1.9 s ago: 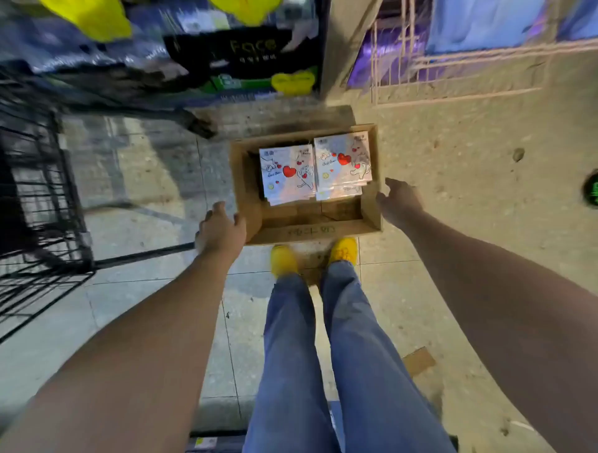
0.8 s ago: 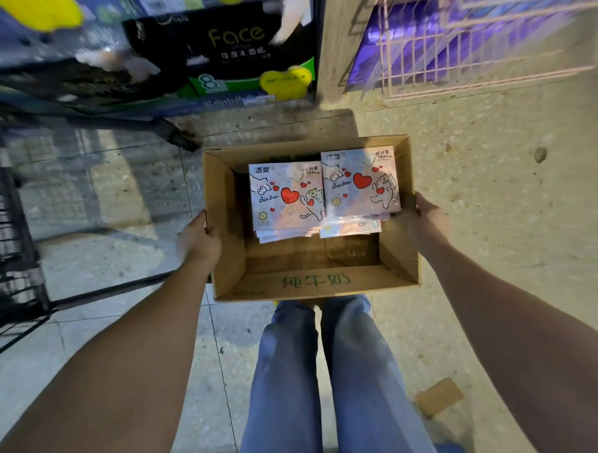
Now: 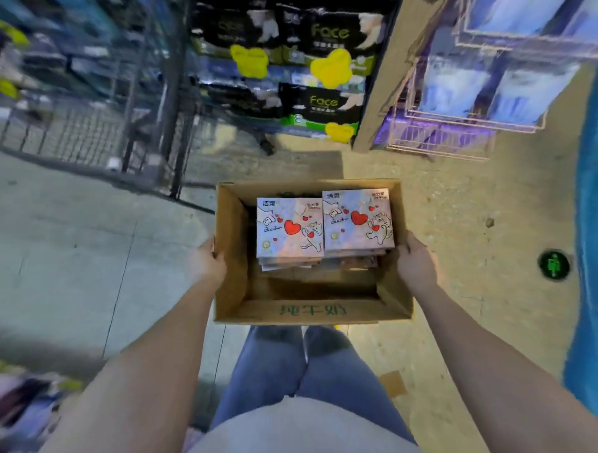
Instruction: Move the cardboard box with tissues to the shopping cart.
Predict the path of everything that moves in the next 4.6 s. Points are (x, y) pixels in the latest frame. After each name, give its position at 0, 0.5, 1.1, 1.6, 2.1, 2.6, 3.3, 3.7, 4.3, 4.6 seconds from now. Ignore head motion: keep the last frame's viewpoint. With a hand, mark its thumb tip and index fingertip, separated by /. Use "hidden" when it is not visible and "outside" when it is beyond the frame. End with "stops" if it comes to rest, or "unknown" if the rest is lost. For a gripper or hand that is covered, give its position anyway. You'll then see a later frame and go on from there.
open cardboard box: (313, 252) (219, 321) (18, 392) outside outside outside outside outside (57, 85) (82, 103)
tissue pack with cats and hearts: (290, 227) (184, 309) outside outside outside outside outside outside (22, 46) (52, 70)
tissue pack with cats and hearts: (358, 219) (245, 269) (16, 331) outside outside outside outside outside (87, 50) (111, 73)
left hand: (220, 253)/(214, 238) (118, 372)/(106, 358) outside outside outside outside outside outside outside outside
right hand: (405, 247)/(405, 237) (301, 273)/(299, 257) (97, 306)/(101, 295) outside outside outside outside outside (116, 75)/(128, 73) (134, 94)/(140, 94)

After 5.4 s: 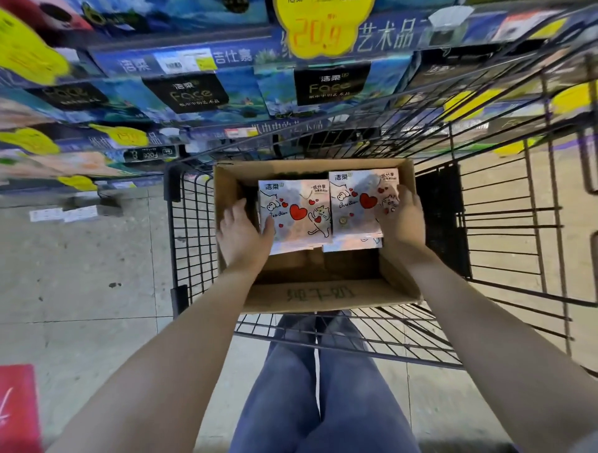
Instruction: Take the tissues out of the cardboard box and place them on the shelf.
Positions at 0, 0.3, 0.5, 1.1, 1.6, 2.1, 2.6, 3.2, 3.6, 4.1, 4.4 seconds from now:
tissue pack with cats and hearts: (295, 212) (295, 212) (290, 213) (254, 223) (95, 249) outside hidden hidden hidden hidden hidden
tissue pack with cats and hearts: (365, 202) (365, 206) (359, 205) (361, 207) (288, 176) outside hidden hidden hidden hidden hidden
left hand: (272, 217)/(241, 202) (286, 215)/(271, 213) (278, 218)/(253, 211) (247, 233)/(220, 221) (98, 261)/(65, 234) outside unknown
right hand: (377, 207)/(397, 192) (366, 214)/(400, 201) (366, 211)/(392, 192) (377, 218)/(386, 207) (321, 185)/(326, 157) outside unknown

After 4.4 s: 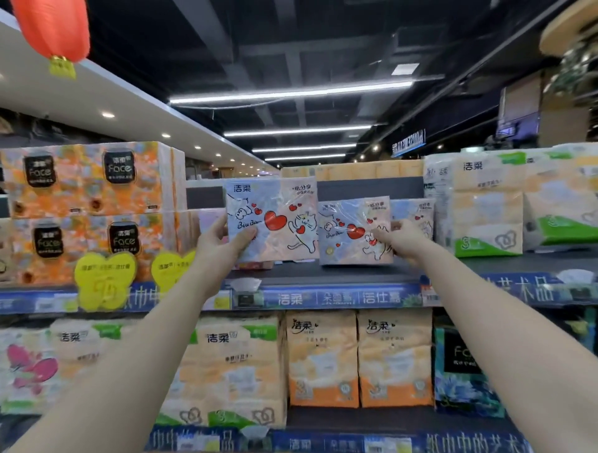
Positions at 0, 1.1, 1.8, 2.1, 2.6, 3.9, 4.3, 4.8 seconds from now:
tissue pack with cats and hearts: (272, 219) (312, 209) (415, 216) (412, 223) (412, 228) (415, 226) (425, 229) (425, 229)
left hand: (255, 229)/(248, 214) (298, 216)/(289, 202) (400, 219)/(382, 211) (391, 229)/(382, 218) (384, 230)/(385, 225) (395, 226)/(382, 216) (427, 237)/(413, 222) outside
right hand: (371, 231)/(382, 228) (374, 220)/(381, 222) (436, 216)/(438, 199) (433, 219)/(434, 214) (434, 221)/(442, 212) (445, 224)/(433, 209) (475, 247)/(458, 224) outside

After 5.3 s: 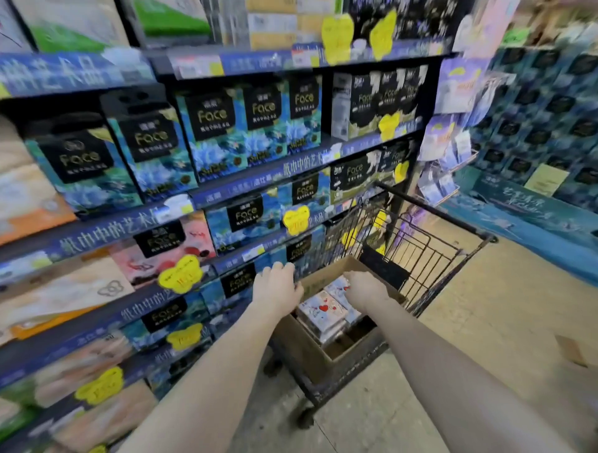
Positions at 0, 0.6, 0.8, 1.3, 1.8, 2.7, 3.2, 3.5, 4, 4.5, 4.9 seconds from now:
tissue pack with cats and hearts: (321, 309) (321, 309) (321, 309) (321, 309) (320, 314) (318, 309) (301, 286) (277, 289) (198, 315) outside outside
tissue pack with cats and hearts: (344, 291) (344, 291) (344, 291) (344, 291) (346, 293) (343, 292) (335, 271) (314, 265) (262, 262) (164, 174) (38, 78)
left hand: (300, 280)/(292, 273) (321, 290)/(309, 283) (318, 289)/(309, 287) (324, 301)/(311, 299) (320, 309)/(307, 323) (319, 307)/(298, 316) (302, 287)/(285, 295) (281, 292)/(257, 305) (197, 338)/(158, 340) outside outside
right hand: (352, 286)/(345, 275) (368, 286)/(365, 281) (366, 281)/(364, 284) (362, 278)/(360, 280) (355, 285)/(356, 281) (352, 286)/(349, 284) (346, 265)/(343, 264) (327, 260)/(319, 255) (286, 262)/(276, 251) (200, 177)/(190, 158) (97, 95)/(83, 72)

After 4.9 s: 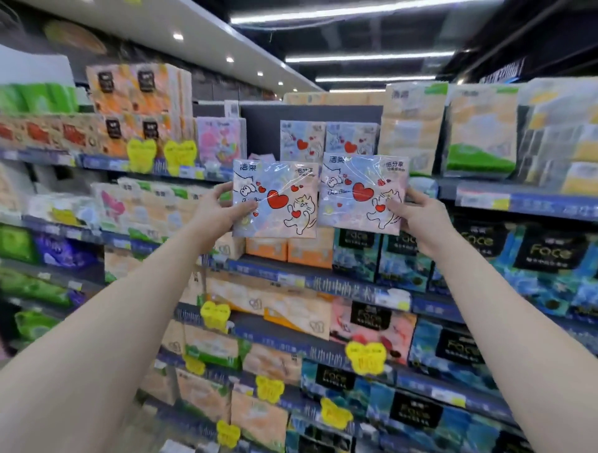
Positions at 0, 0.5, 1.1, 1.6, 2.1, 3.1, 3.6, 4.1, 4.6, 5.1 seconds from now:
tissue pack with cats and hearts: (276, 198) (259, 129) (246, 111) (258, 114) (325, 119) (346, 146) (343, 144) (343, 144) (343, 144) hidden
tissue pack with cats and hearts: (363, 192) (333, 122) (302, 146) (299, 147) (298, 144) (298, 144) (298, 144) (298, 144) (298, 144) hidden
left hand: (256, 205)/(239, 188) (244, 136)/(232, 124) (233, 116)/(226, 105) (244, 117)/(239, 106) (309, 121)/(297, 114) (329, 151)/(322, 145) (334, 150)/(332, 137) (369, 223)/(370, 205) (479, 447)/(475, 415) outside
right hand: (387, 207)/(387, 192) (345, 129)/(353, 120) (314, 148)/(323, 144) (311, 150)/(319, 150) (341, 125)/(346, 120) (367, 149)/(373, 147) (366, 154)/(369, 143) (414, 244)/(419, 228) outside outside

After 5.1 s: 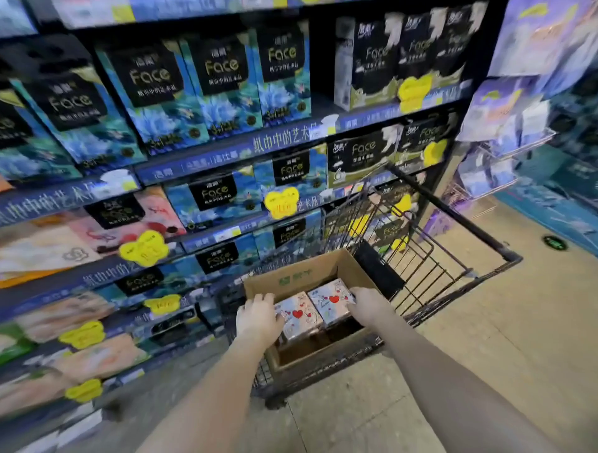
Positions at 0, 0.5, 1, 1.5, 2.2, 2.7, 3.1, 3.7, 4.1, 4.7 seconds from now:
tissue pack with cats and hearts: (297, 315) (297, 315) (297, 315) (294, 316) (293, 314) (290, 301) (262, 281) (126, 334) outside outside
tissue pack with cats and hearts: (333, 300) (333, 300) (333, 300) (331, 301) (327, 300) (326, 290) (307, 263) (213, 289) (65, 257) outside
left hand: (281, 311)/(272, 296) (289, 300)/(280, 293) (287, 305)/(276, 304) (294, 315)/(276, 324) (291, 319)/(272, 322) (287, 306)/(269, 306) (260, 293)/(239, 291) (114, 365)/(76, 358) outside outside
right hand: (348, 303)/(348, 294) (349, 290)/(350, 290) (339, 284)/(341, 283) (335, 296)/(344, 292) (335, 292)/(340, 284) (334, 281)/(333, 276) (318, 254)/(316, 251) (228, 278)/(227, 263) (94, 244)/(92, 225) outside

